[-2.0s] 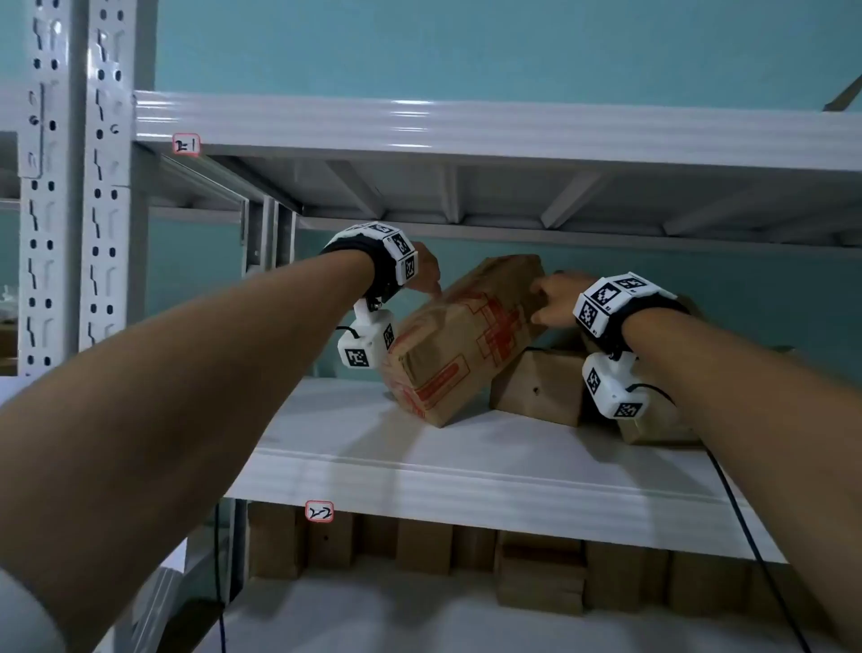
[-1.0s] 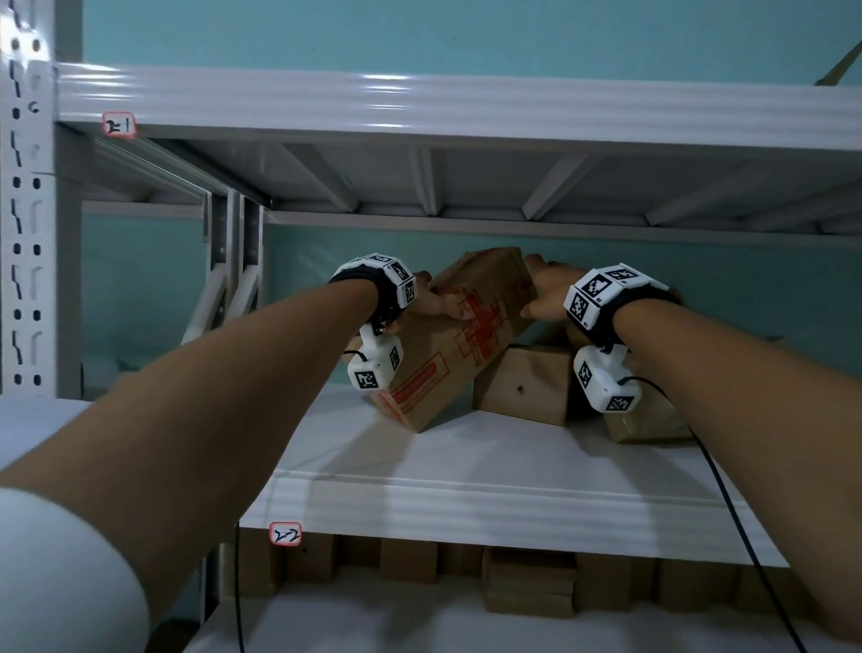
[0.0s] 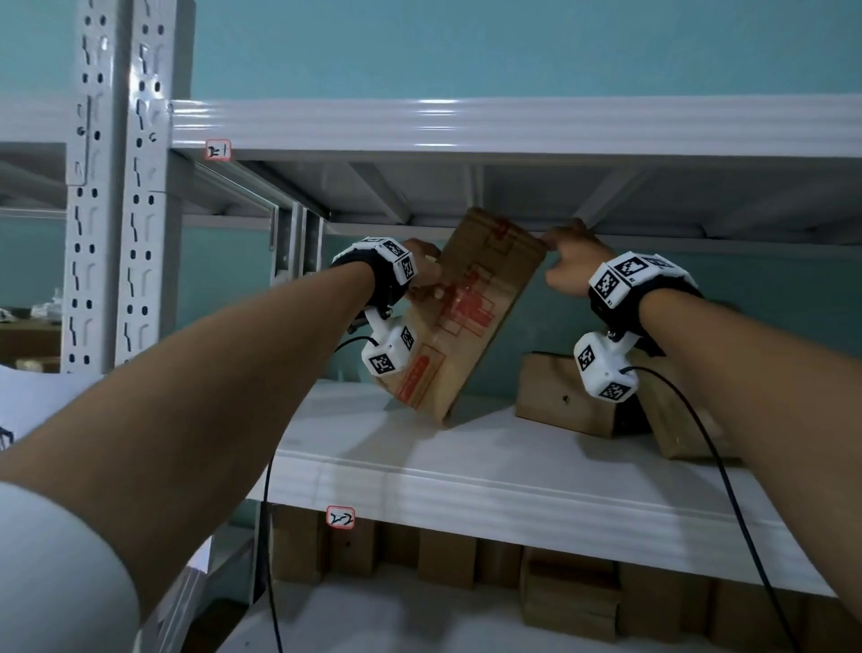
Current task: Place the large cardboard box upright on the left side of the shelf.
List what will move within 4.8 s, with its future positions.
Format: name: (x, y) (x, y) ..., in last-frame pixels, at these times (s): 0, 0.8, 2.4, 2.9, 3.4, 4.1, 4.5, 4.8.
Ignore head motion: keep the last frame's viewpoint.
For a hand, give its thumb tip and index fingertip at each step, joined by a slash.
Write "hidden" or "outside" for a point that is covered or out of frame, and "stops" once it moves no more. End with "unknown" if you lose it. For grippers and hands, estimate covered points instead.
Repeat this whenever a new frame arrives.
large cardboard box with red print: (462, 312) (411, 324) (443, 296) (437, 294) (443, 297) (430, 320) (418, 324) (416, 321)
left hand: (448, 278)/(443, 265) (438, 243)/(413, 232) (394, 234)/(375, 220) (386, 236)/(379, 200) (417, 278)/(411, 263) (439, 217)/(457, 189) (413, 225)/(421, 225) (423, 222)/(425, 218)
right hand: (549, 272)/(541, 247) (469, 265)/(439, 224) (450, 340)/(497, 246) (476, 347)/(455, 253) (476, 290)/(428, 242) (443, 288)/(450, 292) (470, 284)/(402, 227) (448, 263)/(434, 205)

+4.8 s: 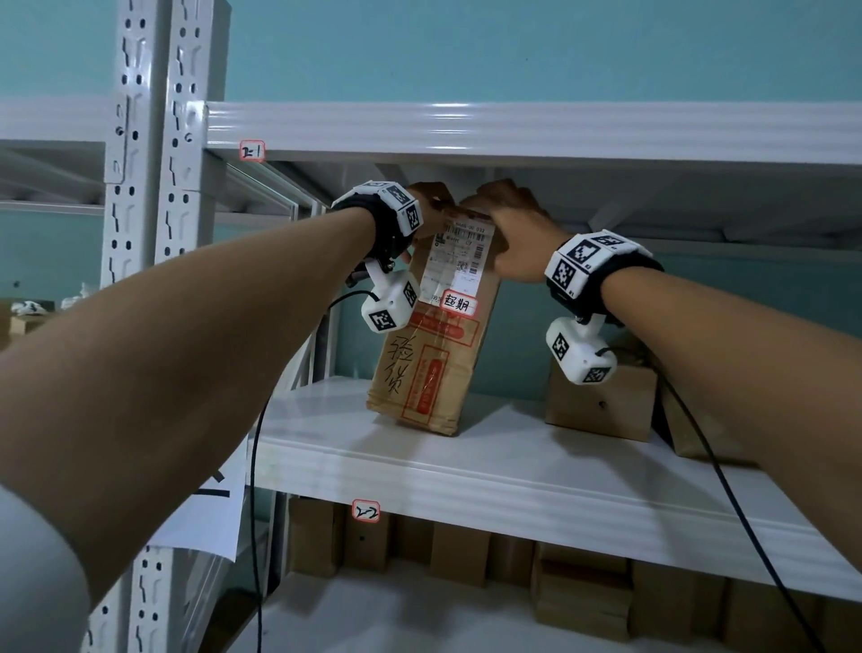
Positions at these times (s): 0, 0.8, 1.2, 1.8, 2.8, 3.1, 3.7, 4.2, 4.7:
large cardboard box with red print: (439, 320) (460, 322) (455, 324) (452, 324) (438, 325) (433, 324) stops
left hand: (448, 223)/(449, 219) (442, 231)/(452, 223) (447, 281)/(442, 229) (430, 299)/(433, 223) (409, 306)/(418, 245) (415, 302)/(411, 250) (404, 311)/(413, 253) (407, 300)/(409, 248) (391, 309)/(410, 260)
right hand: (473, 264)/(460, 207) (495, 257)/(501, 217) (489, 288)/(497, 230) (492, 295)/(487, 235) (465, 304)/(462, 249) (461, 303)/(460, 251) (452, 299)/(455, 257) (453, 302)/(458, 245) (445, 302)/(446, 244)

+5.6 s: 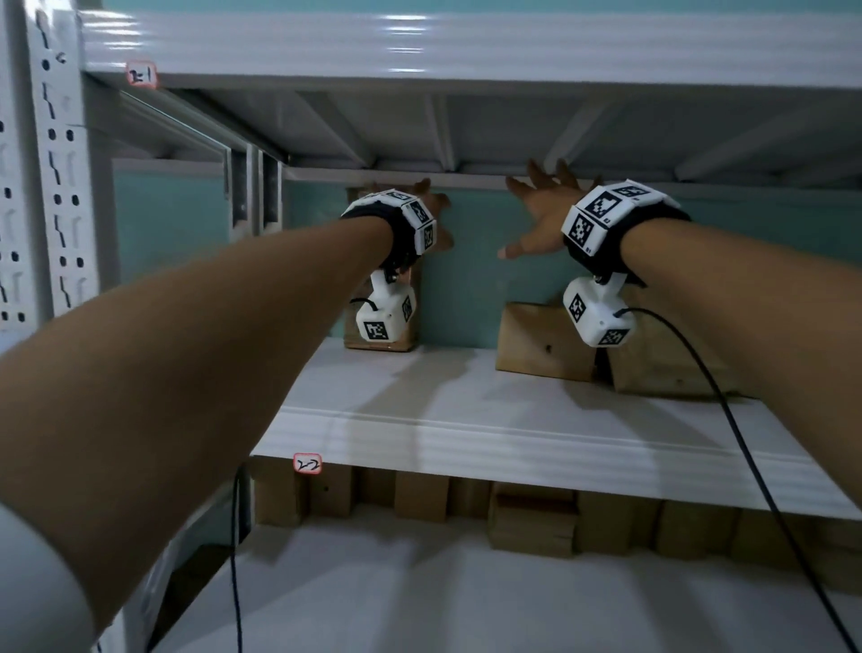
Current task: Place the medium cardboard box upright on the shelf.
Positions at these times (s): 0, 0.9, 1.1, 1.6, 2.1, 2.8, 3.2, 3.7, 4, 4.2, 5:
medium cardboard box with white label: (667, 347) (667, 347) (667, 347) (687, 325) (689, 325) (699, 324) (762, 311) (773, 306) (780, 307) (784, 304) (734, 236)
left hand: (432, 250)/(439, 201) (600, 271)/(580, 222) (627, 285)/(604, 243) (667, 325)/(628, 270) (655, 321)/(619, 271) (648, 329)/(632, 281) (642, 325)/(628, 260) (671, 347)/(740, 207) (704, 364)/(722, 242) (718, 361)/(734, 233) (750, 250)/(685, 155)
right hand: (500, 255)/(511, 176) (644, 283)/(674, 208) (660, 309)/(688, 239) (654, 342)/(685, 266) (647, 350)/(677, 270) (657, 355)/(691, 274) (736, 274)/(769, 244) (775, 241)/(739, 262) (751, 238)/(745, 272) (743, 230)/(732, 266) (831, 153)/(816, 169)

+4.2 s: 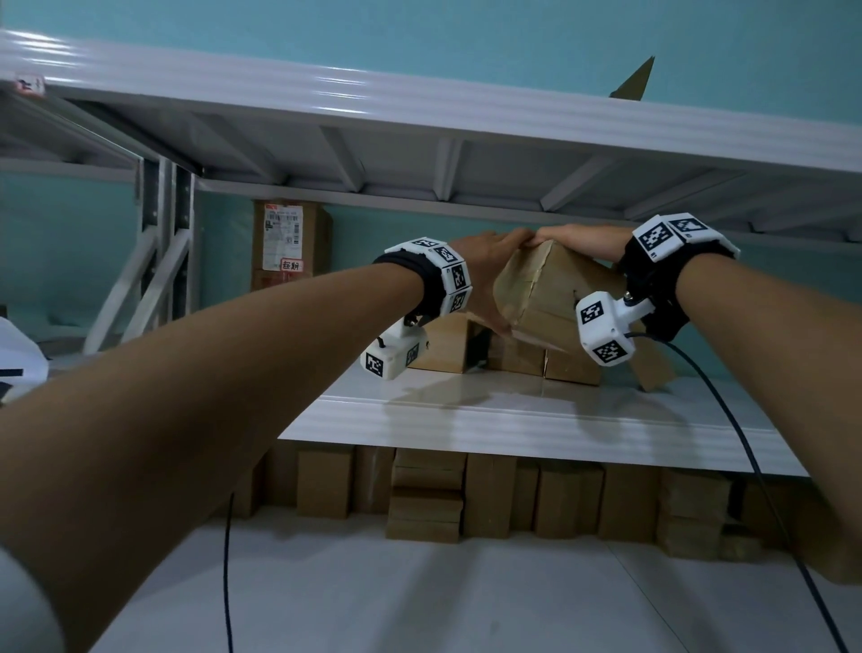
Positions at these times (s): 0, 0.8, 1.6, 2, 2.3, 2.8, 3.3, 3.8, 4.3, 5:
medium cardboard box with white label: (555, 295) (521, 243) (380, 262) (336, 301) (330, 308) (332, 309) stops
left hand: (509, 337)/(526, 242) (519, 251)/(488, 183) (380, 218)/(349, 171) (331, 277)/(320, 220) (307, 289)/(304, 238) (298, 275)/(309, 239) (301, 271)/(311, 250) (306, 269)/(314, 240) (303, 276)/(321, 242) (310, 282)/(317, 254)
right hand: (519, 238)/(522, 267) (557, 184)/(579, 199) (421, 251)/(434, 201) (376, 293)/(380, 234) (366, 305)/(366, 247) (365, 307)/(368, 254) (365, 306)/(372, 255) (366, 306)/(372, 258) stops

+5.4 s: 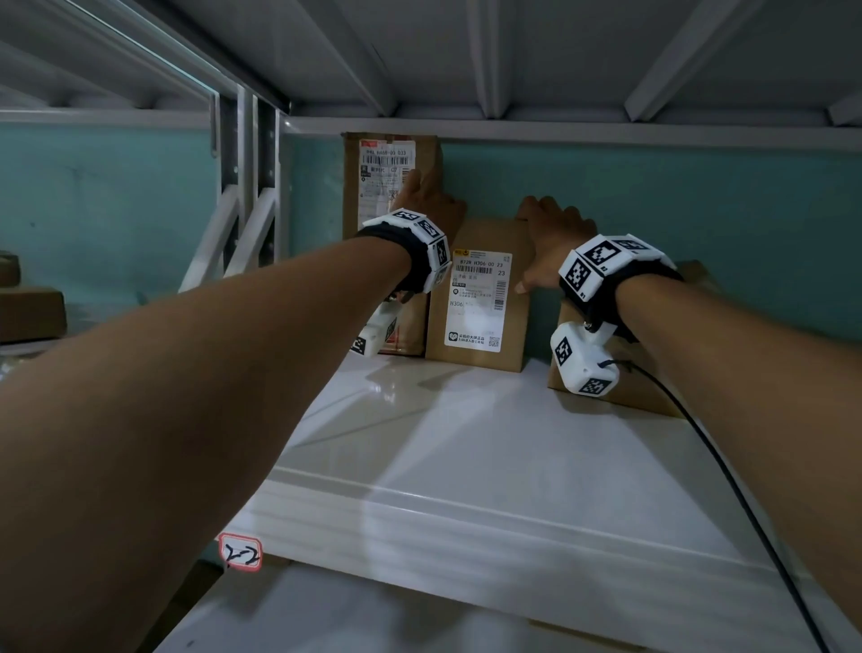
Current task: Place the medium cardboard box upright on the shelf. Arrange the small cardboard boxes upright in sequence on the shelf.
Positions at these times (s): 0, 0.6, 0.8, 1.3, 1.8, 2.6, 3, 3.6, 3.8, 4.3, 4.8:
medium cardboard box with white label: (480, 294) (473, 292) (474, 292) (473, 291) (501, 258) stops
small cardboard box with white label: (613, 361) (613, 361) (613, 361) (613, 361) (613, 361) (613, 361) (638, 355) (704, 361) (755, 360) (731, 336) (674, 384)
left hand: (443, 243)/(446, 216) (443, 243)/(442, 220) (443, 238)/(449, 209) (448, 239)/(453, 205) (453, 259)/(459, 196) (637, 301)/(643, 251) (634, 331)/(633, 298) (796, 341)/(696, 306) outside/(753, 286) (792, 227)/(743, 288) (718, 263)/(667, 306)
right hand: (515, 295)/(523, 226) (511, 291)/(516, 228) (510, 291)/(516, 227) (511, 290)/(517, 223) (572, 228)/(593, 198) outside outside outside outside outside/(792, 244) (746, 380)/(709, 280)

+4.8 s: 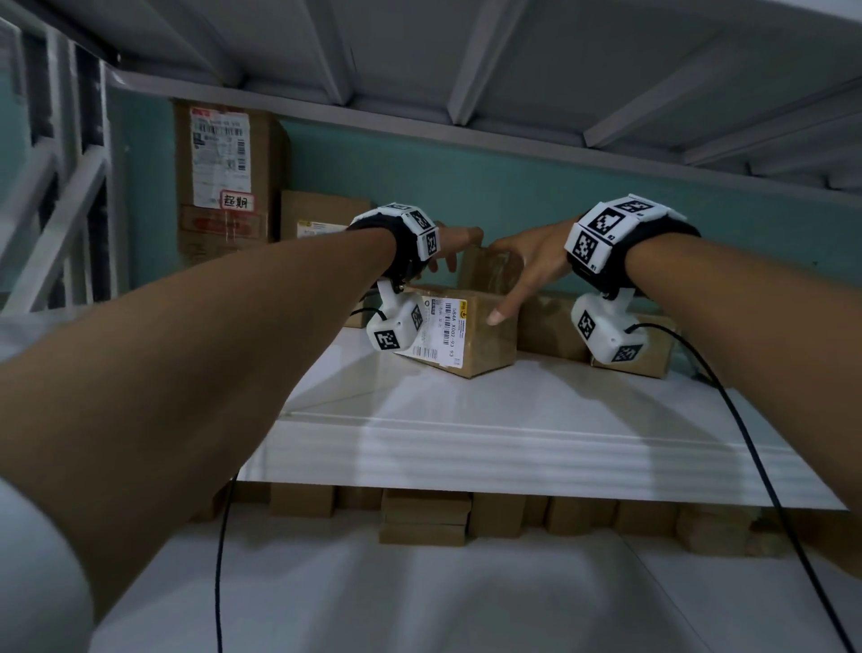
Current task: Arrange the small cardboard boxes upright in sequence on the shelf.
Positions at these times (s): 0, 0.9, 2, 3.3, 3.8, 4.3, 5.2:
small cardboard box with white label: (458, 330) (450, 328) (427, 296) (448, 290) (430, 296) (414, 293) (396, 288)
left hand: (482, 239)/(459, 273) (501, 287)/(471, 271) (473, 244)/(488, 236) (426, 246)/(429, 245) (433, 240)/(430, 235) (400, 249)/(409, 233) (379, 252)/(390, 239)
right hand: (485, 319)/(486, 254) (507, 267)/(490, 232) (519, 250)/(506, 235) (451, 254)/(451, 232) (448, 285)/(451, 243) (430, 280)/(436, 244) (408, 278)/(417, 243)

